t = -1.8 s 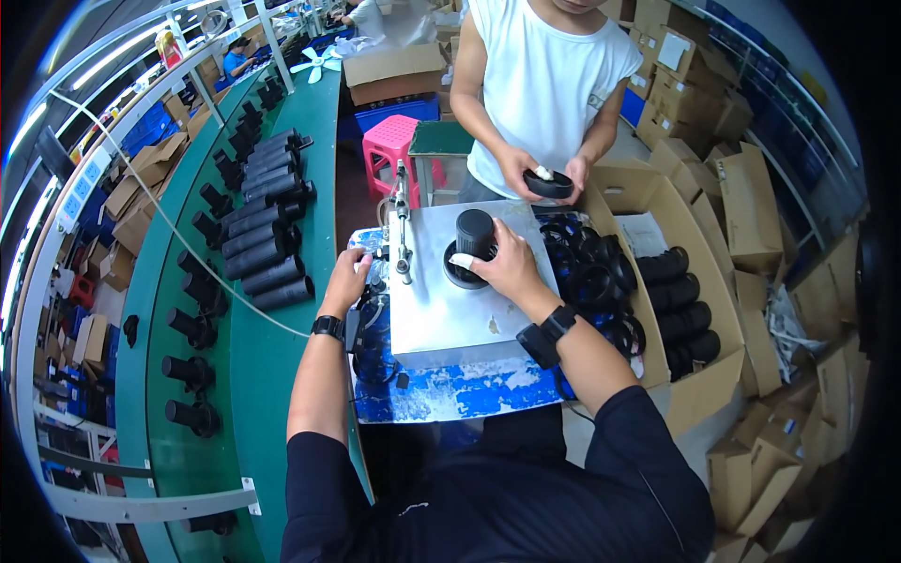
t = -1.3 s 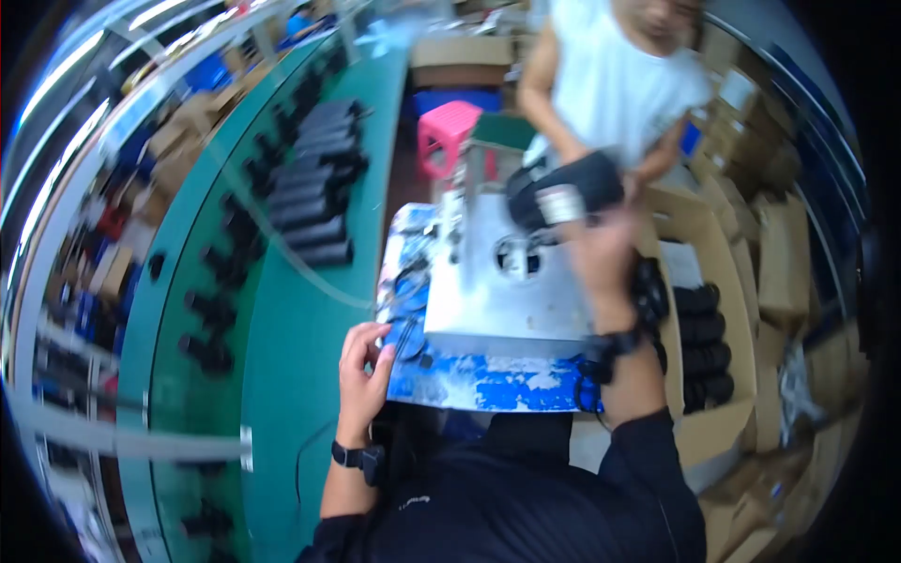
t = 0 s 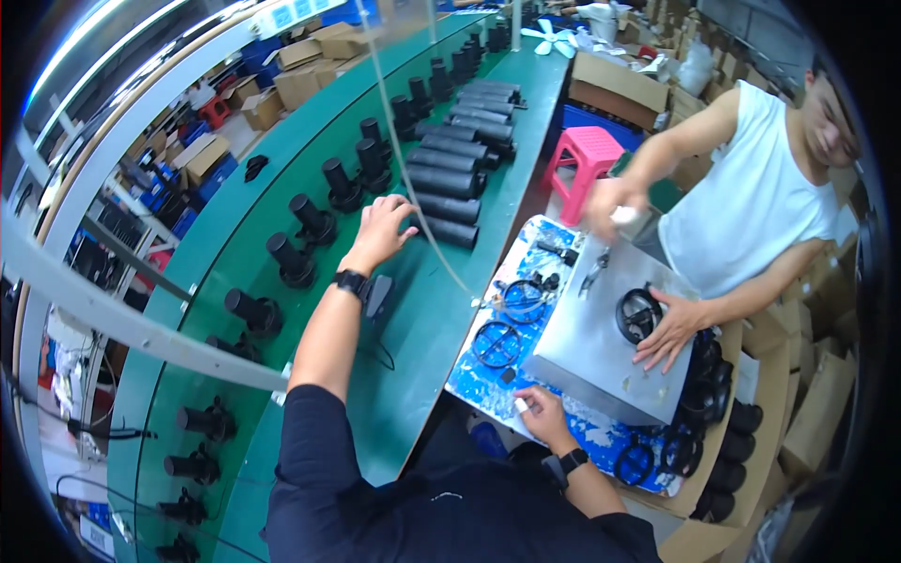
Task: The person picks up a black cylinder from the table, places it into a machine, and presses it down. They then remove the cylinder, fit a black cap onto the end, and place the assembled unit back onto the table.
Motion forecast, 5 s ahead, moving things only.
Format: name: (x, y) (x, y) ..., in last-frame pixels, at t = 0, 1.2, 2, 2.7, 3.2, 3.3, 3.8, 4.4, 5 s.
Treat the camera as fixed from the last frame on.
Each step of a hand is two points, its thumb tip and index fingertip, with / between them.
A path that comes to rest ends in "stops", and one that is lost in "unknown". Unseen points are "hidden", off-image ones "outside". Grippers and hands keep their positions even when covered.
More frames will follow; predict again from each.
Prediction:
black cylinder: (442, 231) (526, 402) (690, 311) (706, 310) (676, 349) (675, 347) (674, 342) (687, 300) (658, 300)
left hand: (409, 231)/(412, 206) (505, 430)/(503, 378) (495, 392)/(508, 397) (560, 399)/(570, 391) (631, 349)/(633, 327) (629, 350)/(631, 328) (629, 350)/(631, 326) (624, 344)/(631, 326) (599, 327)/(607, 326)
right hand: (519, 403)/(517, 396) (531, 391)/(532, 372) (669, 314)/(681, 301) (687, 303)/(695, 276) (651, 360)/(656, 319) (652, 361)/(656, 318) (653, 357)/(656, 324) (673, 283)/(689, 275) (632, 299)/(664, 282)

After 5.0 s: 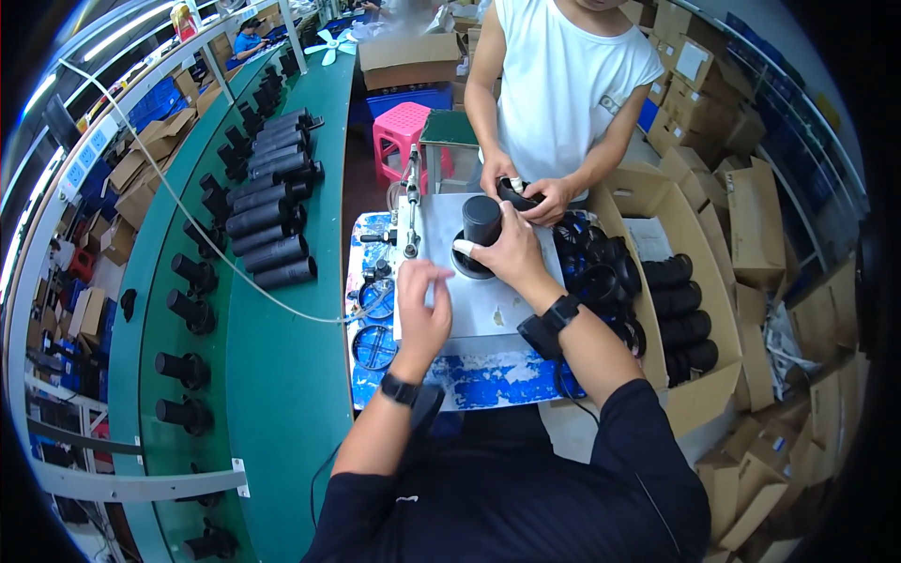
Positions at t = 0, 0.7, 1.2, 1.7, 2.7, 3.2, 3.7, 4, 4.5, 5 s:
black cylinder: (480, 229) (486, 230) (484, 228) (352, 400) (191, 305) stops
black cylinder: (284, 273) (284, 273) (284, 273) (284, 273) (284, 273) (278, 254) (252, 387) (385, 405) (496, 383) (506, 349)
left hand: (441, 284)/(446, 279) (376, 241)/(370, 229) (366, 254)/(355, 235) (386, 402)/(349, 366) (210, 356)/(191, 350) (296, 261)/(288, 236) (273, 392)/(248, 375) (404, 435)/(397, 408) (353, 410)/(354, 402) (352, 410)/(355, 404)
right hand: (469, 241)/(493, 208) (471, 251)/(489, 212) (473, 245)/(485, 211) (393, 403)/(375, 353) (437, 380)/(435, 378) (433, 381)/(431, 378) (432, 379)/(430, 376) (410, 388)/(400, 394) (494, 409)/(487, 385) (504, 348)/(492, 340)

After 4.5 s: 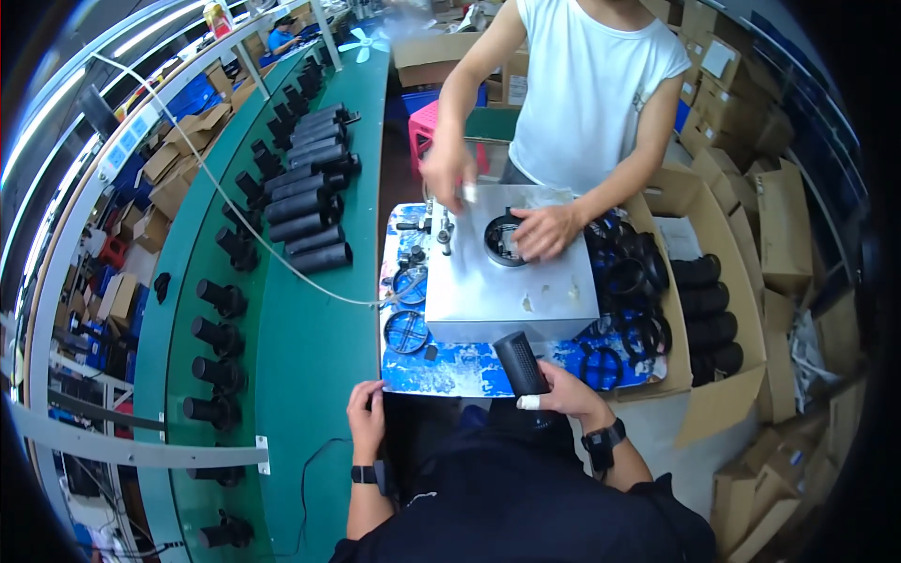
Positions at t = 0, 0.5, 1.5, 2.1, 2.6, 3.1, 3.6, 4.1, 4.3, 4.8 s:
black cylinder: (522, 369) (534, 334) (533, 207) (515, 220) (511, 220) (514, 220) (503, 278) (239, 498) (201, 528) (211, 494)
left hand: (380, 391)/(382, 384) (380, 392)/(383, 386) (382, 395)/(386, 387) (383, 354)/(389, 348) (403, 225)/(403, 220) (392, 236)/(380, 221) (378, 393)/(361, 368) (254, 488)/(222, 475) (204, 517)/(187, 521) (193, 515)/(178, 525)
right hand: (519, 395)/(514, 372) (531, 333)/(520, 325) (514, 223)/(539, 195) (508, 250)/(526, 202) (503, 238)/(530, 197) (510, 233)/(532, 199) (476, 312)/(479, 244) (458, 373)/(453, 362) (480, 360)/(478, 356) (477, 366)/(476, 363)

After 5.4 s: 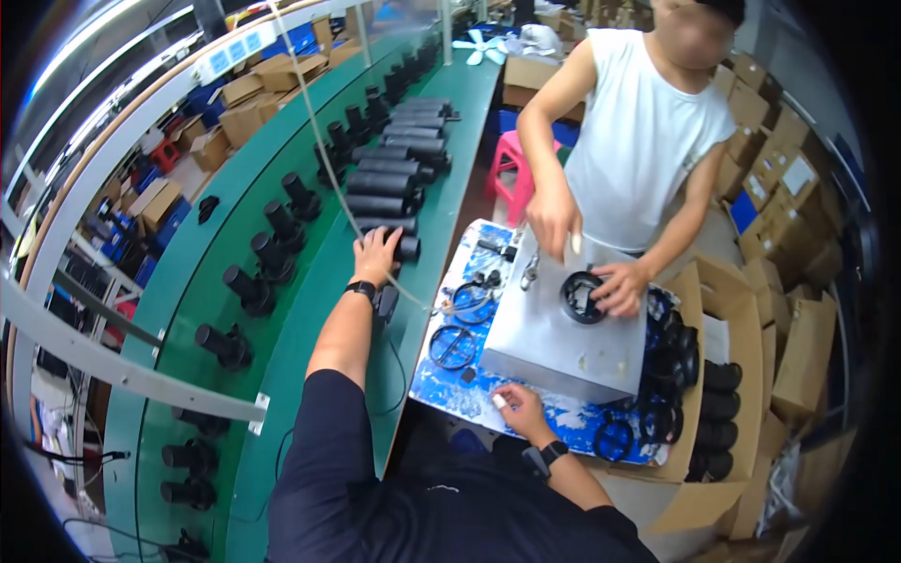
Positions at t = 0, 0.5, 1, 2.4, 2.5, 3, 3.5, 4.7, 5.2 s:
black cylinder: (389, 248) (325, 313) (492, 383) (598, 276) (595, 280) (596, 280) (595, 279) (448, 424) (239, 312)
left hand: (395, 265)/(395, 238) (344, 334)/(327, 302) (475, 438)/(462, 402) (399, 380)/(402, 375) (400, 381)/(403, 376) (457, 306)/(461, 302) (496, 248)/(486, 234) (450, 468)/(455, 469) (244, 304)/(223, 284)
right hand: (496, 399)/(495, 395) (490, 401)/(490, 397) (499, 383)/(476, 373) (587, 297)/(604, 261) (585, 301)/(599, 263) (585, 295)/(613, 263) (582, 293)/(612, 270) (455, 438)/(456, 440) (483, 396)/(483, 387)

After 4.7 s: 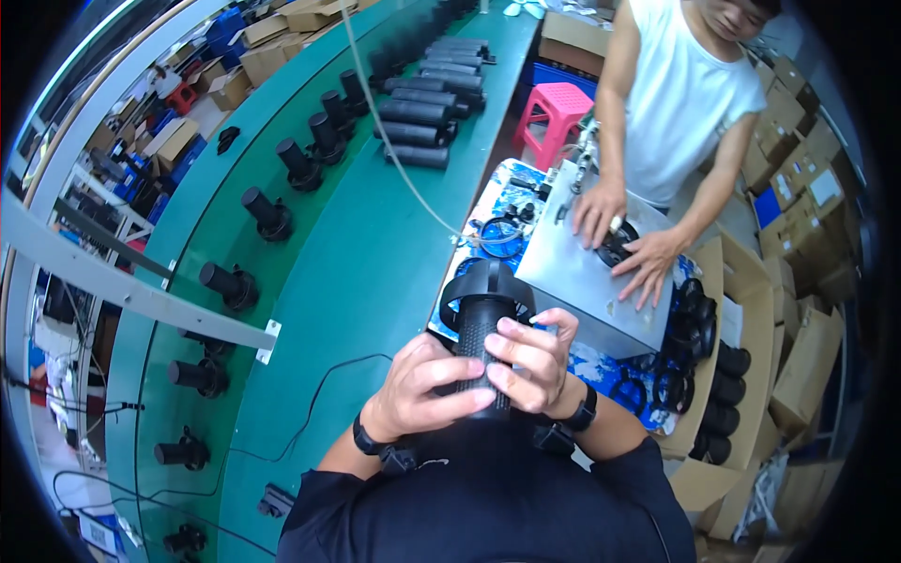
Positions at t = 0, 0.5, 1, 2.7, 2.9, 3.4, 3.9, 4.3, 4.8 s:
black cylinder: (484, 345) (249, 220) (242, 216) (283, 171) stops
black cylinder: (417, 155) (417, 155) (417, 155) (414, 139) (378, 134) (460, 340) (553, 323) (660, 229) (627, 219)
left hand: (478, 397)/(489, 394) (267, 218)/(246, 198) (246, 210)/(224, 203) (419, 127)/(424, 101) (382, 146)/(375, 120) (444, 300)/(468, 300) (529, 348)/(540, 325) (452, 310)/(457, 295) (451, 310)/(454, 299)
right hand: (489, 362)/(493, 361) (505, 335)/(506, 325) (509, 335)/(510, 330) (504, 335)/(502, 329) (504, 336)/(502, 329) (490, 332)/(486, 311) (563, 317)/(567, 292) (653, 231)/(671, 219) (621, 226)/(653, 205)

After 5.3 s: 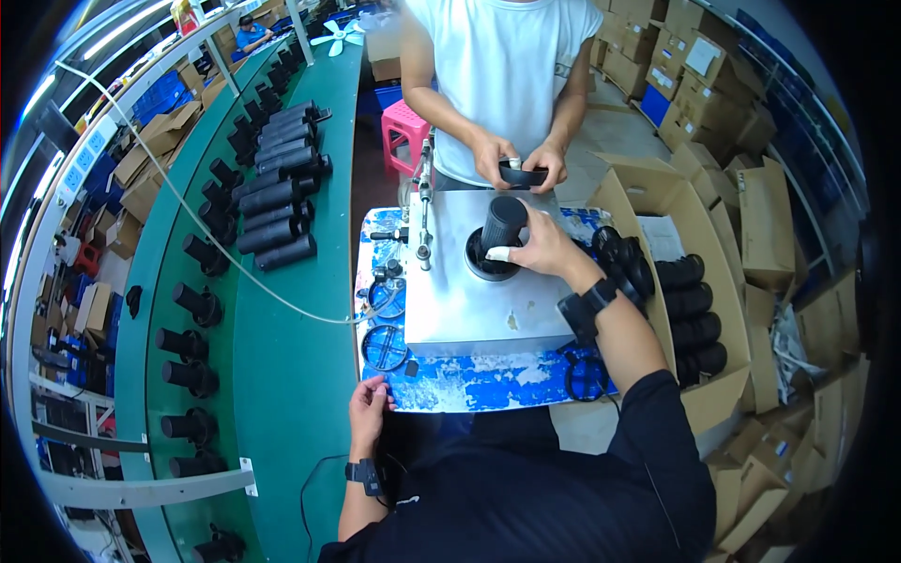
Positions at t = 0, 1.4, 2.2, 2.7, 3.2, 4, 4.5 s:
black cylinder: (501, 231) (495, 229) (427, 349) (228, 540) (190, 462) stops
left hand: (384, 385)/(385, 378) (388, 232)/(382, 221) (368, 434)/(336, 400) (219, 533)/(194, 539) (186, 458)/(163, 462) (275, 282)/(270, 261) (268, 254)/(252, 236)
right hand: (498, 253)/(503, 211) (486, 247)/(511, 217) (420, 387)/(418, 326) (437, 397)/(430, 392) (442, 398)/(439, 397) (438, 405)/(432, 403) (439, 403)/(431, 400)

